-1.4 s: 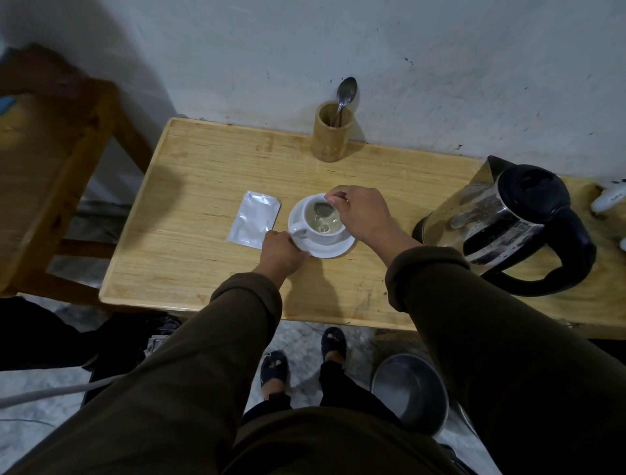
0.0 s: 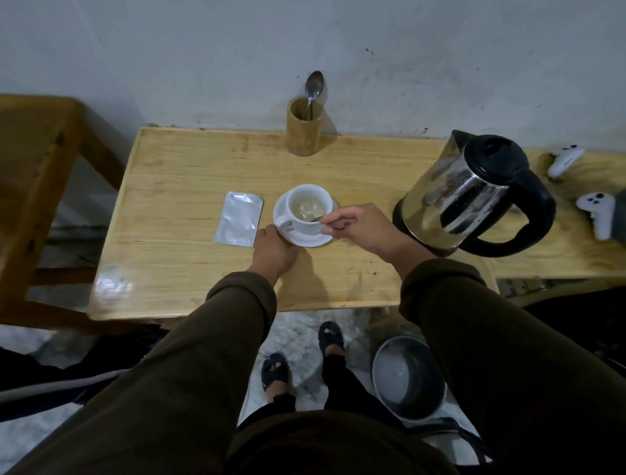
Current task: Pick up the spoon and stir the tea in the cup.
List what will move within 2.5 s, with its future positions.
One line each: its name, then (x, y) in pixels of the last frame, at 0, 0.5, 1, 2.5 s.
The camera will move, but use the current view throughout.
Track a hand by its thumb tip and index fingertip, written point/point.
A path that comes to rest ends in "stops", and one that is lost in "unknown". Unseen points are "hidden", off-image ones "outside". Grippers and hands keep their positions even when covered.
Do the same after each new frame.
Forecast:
metal teaspoon: (331, 222) (333, 241) (364, 239) (359, 241)
left hand: (293, 244)/(278, 235) (291, 249)/(282, 239) (297, 258)/(274, 221) (300, 260)/(273, 222)
right hand: (324, 232)/(321, 223) (343, 250)/(338, 246) (361, 263)/(365, 258) (354, 254)/(363, 256)

